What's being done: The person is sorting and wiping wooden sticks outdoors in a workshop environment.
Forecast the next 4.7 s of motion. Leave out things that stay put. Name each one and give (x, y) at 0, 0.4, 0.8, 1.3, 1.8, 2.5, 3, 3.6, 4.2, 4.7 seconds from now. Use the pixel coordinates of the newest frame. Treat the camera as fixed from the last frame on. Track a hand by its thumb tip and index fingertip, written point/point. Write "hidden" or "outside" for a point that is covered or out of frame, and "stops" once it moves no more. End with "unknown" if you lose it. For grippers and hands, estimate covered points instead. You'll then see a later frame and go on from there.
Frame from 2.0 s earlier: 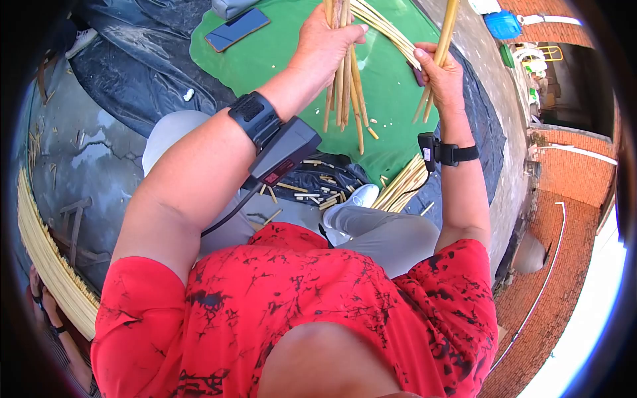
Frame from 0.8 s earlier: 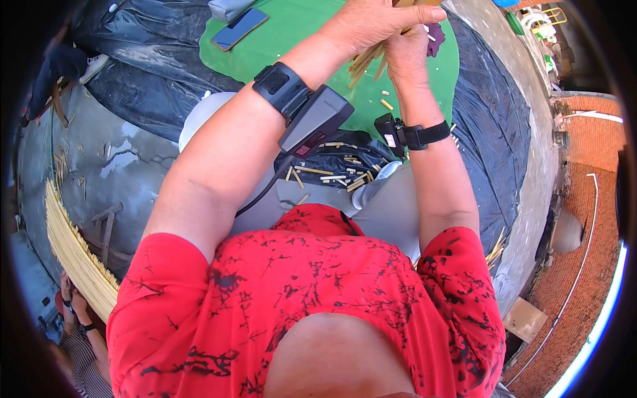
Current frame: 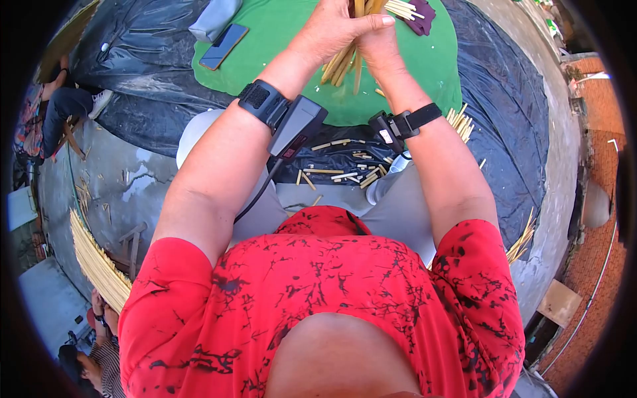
bundle of pale wooden sticks: (362, 22) (357, 21) (351, 22) (361, 20) (353, 19) (375, 27) (349, 14) (340, 22) (367, 36) (394, 38)
left hand: (391, 18)/outside (389, 6)/outside (382, 7)/outside (377, 27)/outside (372, 19)/outside (368, 81)/(370, 49) (367, 67)/(363, 53) (359, 60)/(357, 51) (384, 67)/(388, 61) (392, 92)/(400, 84)
right hand: (344, 14)/(348, 5) (343, 15)/(345, 8) (337, 14)/(342, 4) (344, 10)/outside (341, 13)/(349, 4) outside outside (410, 8)/(412, 15) (459, 27)/(455, 30) (405, 38)/(410, 40)

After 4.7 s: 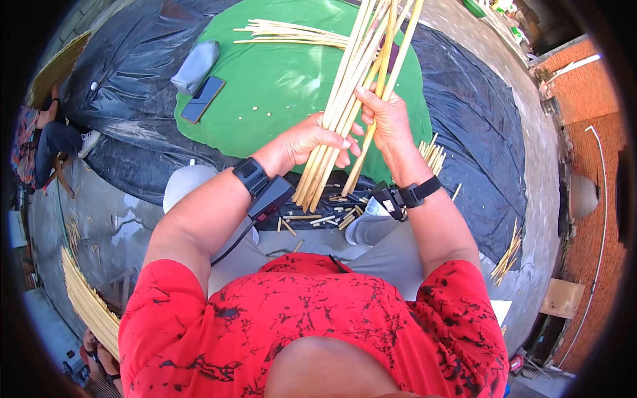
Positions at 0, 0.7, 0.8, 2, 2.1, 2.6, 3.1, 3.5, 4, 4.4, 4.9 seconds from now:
bundle of pale wooden sticks: (350, 92) (328, 93) (327, 91) (372, 97) (366, 95) (348, 97) (356, 96) (349, 100) (362, 98) (348, 105) (349, 97)
left hand: (350, 145)/(359, 134) (336, 132)/(340, 126) (332, 125)/(337, 121) (320, 116)/(323, 119) (327, 122)/(331, 128) (331, 120)/(335, 129) (331, 114)/(330, 132) (332, 113)/(336, 132) (322, 112)/(326, 129) (333, 124)/(334, 143) (340, 127)/(333, 138)
right hand: (360, 90)/(366, 91) (333, 89)/(338, 91) (339, 82)/(344, 87) (364, 74)/(363, 76) (352, 82)/(356, 80) (334, 91)/(338, 91) (342, 84)/(346, 84) (338, 90)/(341, 88) (351, 87)/(352, 86) (338, 93)/(340, 89) (335, 96)/(341, 90)

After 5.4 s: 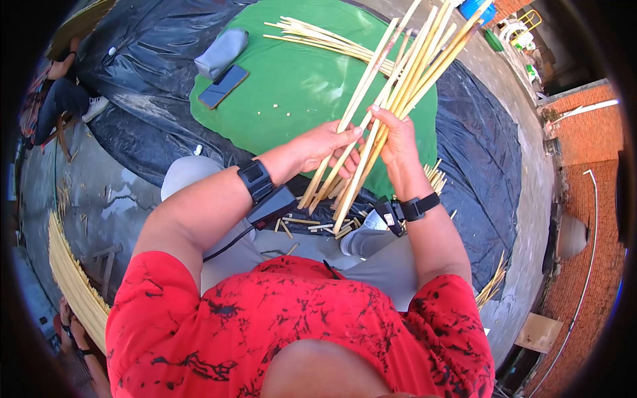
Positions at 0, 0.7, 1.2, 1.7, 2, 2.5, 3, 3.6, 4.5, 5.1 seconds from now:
bundle of pale wooden sticks: (386, 117) (384, 116) (378, 121) (360, 122) (360, 121) (476, 109) (438, 197) (417, 203) hidden hidden
pair of pale wooden sticks: hidden hidden hidden hidden (307, 125) (286, 113) (293, 97) (330, 119) (197, 40) (318, 19)
single pale wooden stick: hidden (355, 100) (358, 115) (330, 98) (325, 93) (249, 104) (282, 84) (323, 111) (279, 70) (262, 65)
left hand: (361, 127)/(358, 143) (358, 128)/(356, 142) (362, 132)/(356, 151) (355, 106)/(352, 110) (342, 97)/(338, 102) (253, 42)/(255, 41) (287, 63)/(284, 69) (320, 80)/(322, 81) (287, 57)/(296, 66) (271, 61)/(285, 72)
right hand: (374, 108)/(375, 104) (373, 107)/(378, 102) (367, 110)/(370, 107) (342, 128)/(343, 118) (341, 119)/(342, 116) (458, 96)/(462, 97) (422, 206)/(424, 211) (405, 215)/(409, 218) (383, 110)/(387, 108) (371, 51)/(381, 47)

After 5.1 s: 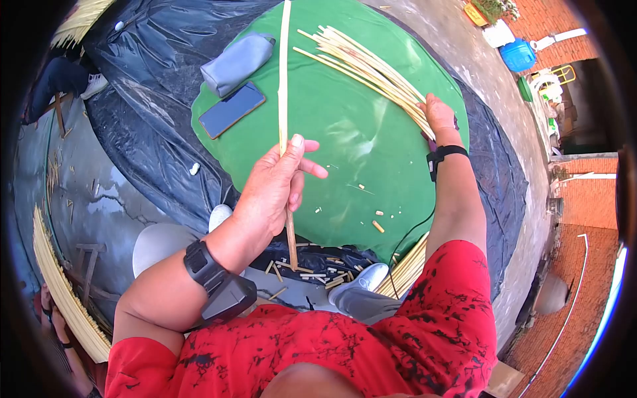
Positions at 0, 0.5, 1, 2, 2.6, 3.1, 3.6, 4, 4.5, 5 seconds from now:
single pale wooden stick: (284, 134) (300, 134) (306, 156) (432, 310) (429, 317) stops
small bunch of yellow wooden sticks: hidden hidden hidden hidden (390, 346) (389, 341) (391, 338) (384, 336) (399, 347) (499, 317)
left hand: (298, 136)/(315, 149) (311, 135)/(324, 145) (319, 163)/(324, 161) (356, 246)/(355, 227) (333, 223)/(326, 202) (225, 164)/(214, 145) (267, 210)/(254, 191) (281, 232)/(270, 212) (349, 246)/(344, 228) (380, 252)/(386, 230)
right hand: (417, 105)/(429, 102) (416, 114)/(421, 103) (375, 163)/(373, 152) (408, 314)/(407, 318) (388, 302)/(389, 304) (378, 337)/(386, 338) (382, 336)/(391, 334) (381, 331)/(384, 333) (395, 337)/(393, 336) (494, 304)/(496, 301)

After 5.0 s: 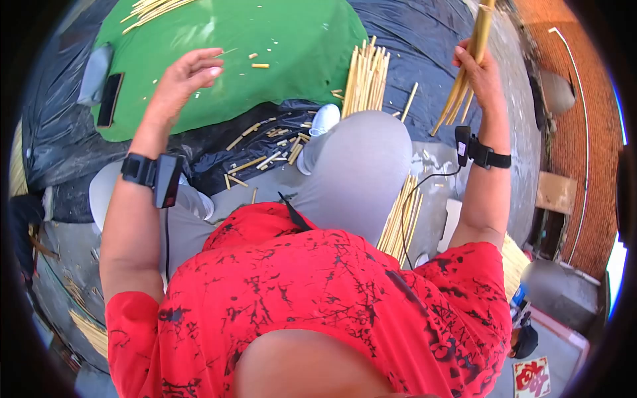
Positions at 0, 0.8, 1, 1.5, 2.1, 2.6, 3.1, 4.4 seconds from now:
small bunch of yellow wooden sticks: (474, 55) (113, 95) (123, 82) (144, 86) (145, 81) (154, 95) (150, 97) (130, 120)
left hand: (216, 68)/(220, 51) (190, 82)/(196, 78) (198, 87)/(208, 77) (201, 89)/(224, 72) (209, 96)/(230, 86) (206, 90)/(222, 75) (204, 85)/(216, 62) (174, 71)/(186, 59)
right hand: (458, 48)/(459, 46) (154, 29)/(160, 19) (167, 46)/(169, 36) (190, 44)/(189, 34) (181, 40)/(183, 34) outside (185, 27)/(195, 15) outside/(184, 12)

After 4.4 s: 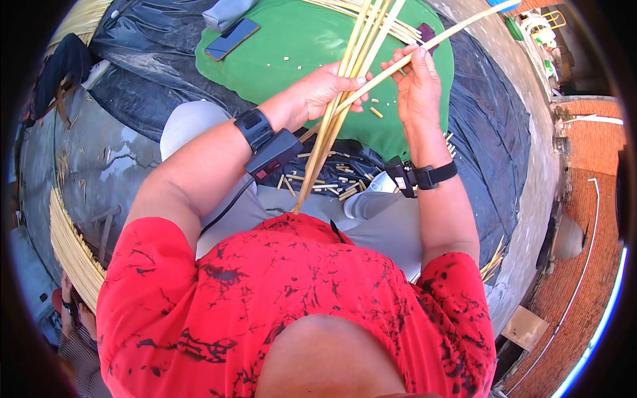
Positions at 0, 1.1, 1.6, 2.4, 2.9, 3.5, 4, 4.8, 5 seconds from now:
small bunch of yellow wooden sticks: (346, 85) (353, 88) (344, 88) (345, 83) (303, 69) (277, 35) (255, 30) (274, 29) (274, 33)
few yellow wooden sticks: (410, 58) (390, 64) (388, 80) (385, 74) (470, 67) (444, 51) outside (351, 9) (354, 9)
left hand: (367, 79)/(373, 77) (373, 98)/(373, 72) (370, 80)/(373, 75) (368, 82)/(373, 65) (313, 32)/(315, 30) (284, 10)/(280, 9) (264, 7)/(271, 19) (280, 14)/(290, 26) (278, 14)/(290, 27)
right hand: (422, 49)/(407, 52) (368, 60)/(368, 58) (387, 54)/(384, 62) (367, 60)/(371, 68) (473, 48)/(471, 45) (419, 51)/(423, 52) (372, 15)/(386, 12) (363, 28)/(364, 12) (364, 37)/(366, 16)

